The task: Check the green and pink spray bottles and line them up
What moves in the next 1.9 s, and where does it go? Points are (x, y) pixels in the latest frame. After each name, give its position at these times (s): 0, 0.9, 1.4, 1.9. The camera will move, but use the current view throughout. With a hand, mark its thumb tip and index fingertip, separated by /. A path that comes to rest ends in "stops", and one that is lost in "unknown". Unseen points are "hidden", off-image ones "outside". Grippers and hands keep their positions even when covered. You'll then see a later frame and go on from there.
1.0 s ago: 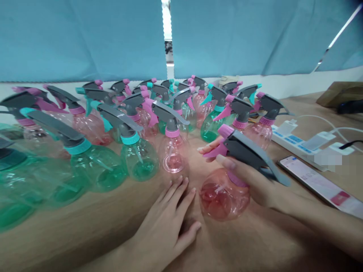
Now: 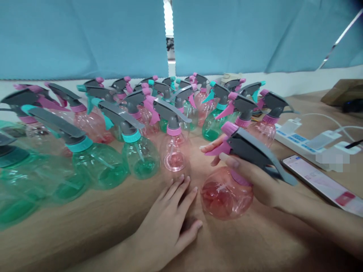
right hand: (221, 157)/(211, 152) (223, 159)/(215, 163) (226, 155)/(232, 169) (222, 160)/(231, 164)

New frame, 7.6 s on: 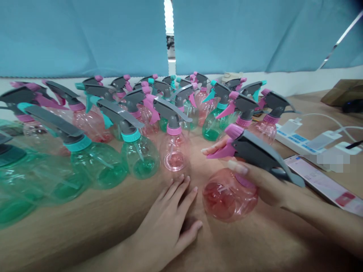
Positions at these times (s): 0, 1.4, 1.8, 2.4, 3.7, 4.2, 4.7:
pink spray bottle with grey head: hidden hidden (242, 180) (258, 181) (208, 138) stops
left hand: (198, 223)/(198, 191) (198, 222)/(198, 189) (197, 220)/(197, 189) (197, 218)/(198, 189) (196, 204)/(194, 183) (196, 203)/(196, 182) (199, 200)/(198, 180)

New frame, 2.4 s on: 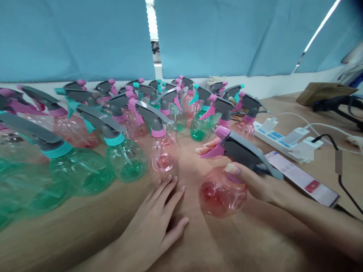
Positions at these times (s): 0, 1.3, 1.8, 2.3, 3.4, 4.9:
pink spray bottle with grey head: (229, 176) (192, 140) stops
pink spray bottle with grey head: (223, 122) (223, 122) (223, 122) (223, 122) (224, 142) (121, 248)
left hand: (185, 217)/(185, 189) (183, 204)/(182, 184) (184, 203)/(183, 182) (186, 200)/(185, 180) (204, 191)/(207, 179) outside/(142, 199)
right hand: (221, 164)/(203, 154) (194, 153)/(203, 139) (191, 147)/(199, 138) (232, 146)/(235, 134) (217, 142)/(229, 133) (54, 254)/(74, 220)

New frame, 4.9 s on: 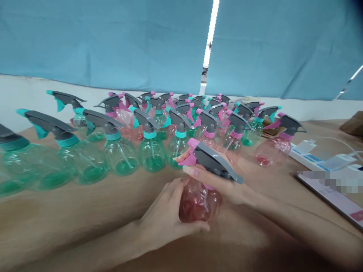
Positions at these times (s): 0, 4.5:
pink spray bottle with grey head: (203, 189) (216, 171)
left hand: (209, 226)/(197, 175) (193, 209)/(192, 185)
right hand: (186, 173)/(186, 163) (210, 160)/(204, 157)

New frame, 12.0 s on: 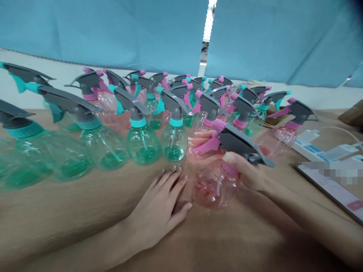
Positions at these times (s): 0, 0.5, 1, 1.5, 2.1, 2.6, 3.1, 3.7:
pink spray bottle with grey head: (221, 171) (221, 174) (272, 161) (261, 132) (263, 127) stops
pink spray bottle with grey head: (285, 134) (285, 134) (285, 134) (285, 134) (285, 134) (285, 134) (298, 139) (268, 187)
left hand: (189, 205)/(187, 180) (190, 202)/(187, 179) (222, 207)/(218, 184) (251, 195)/(247, 176) (254, 191)/(251, 172) (255, 190)/(252, 173) (261, 188)/(261, 172) (274, 219)/(262, 169)
right hand: (224, 153)/(206, 150) (222, 183)/(219, 155) (273, 167)/(272, 154) (262, 130)/(263, 123) (274, 134)/(274, 123) (291, 138)/(299, 126) (292, 145)/(296, 132) (279, 215)/(273, 177)

